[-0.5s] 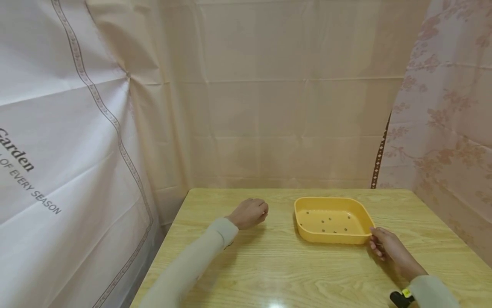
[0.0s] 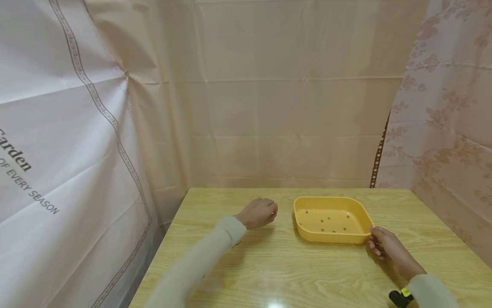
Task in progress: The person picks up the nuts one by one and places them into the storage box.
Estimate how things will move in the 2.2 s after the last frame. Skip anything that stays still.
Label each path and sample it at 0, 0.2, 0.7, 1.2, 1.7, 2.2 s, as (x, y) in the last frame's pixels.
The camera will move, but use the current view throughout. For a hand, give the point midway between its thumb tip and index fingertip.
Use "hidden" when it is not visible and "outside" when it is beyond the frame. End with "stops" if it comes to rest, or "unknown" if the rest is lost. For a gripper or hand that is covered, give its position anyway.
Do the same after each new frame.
small metal nut: (274, 214) (277, 213) (287, 216) (298, 220) (309, 224) (321, 228)
left hand: (276, 214) (279, 214) (288, 217) (296, 222) (300, 222) unknown

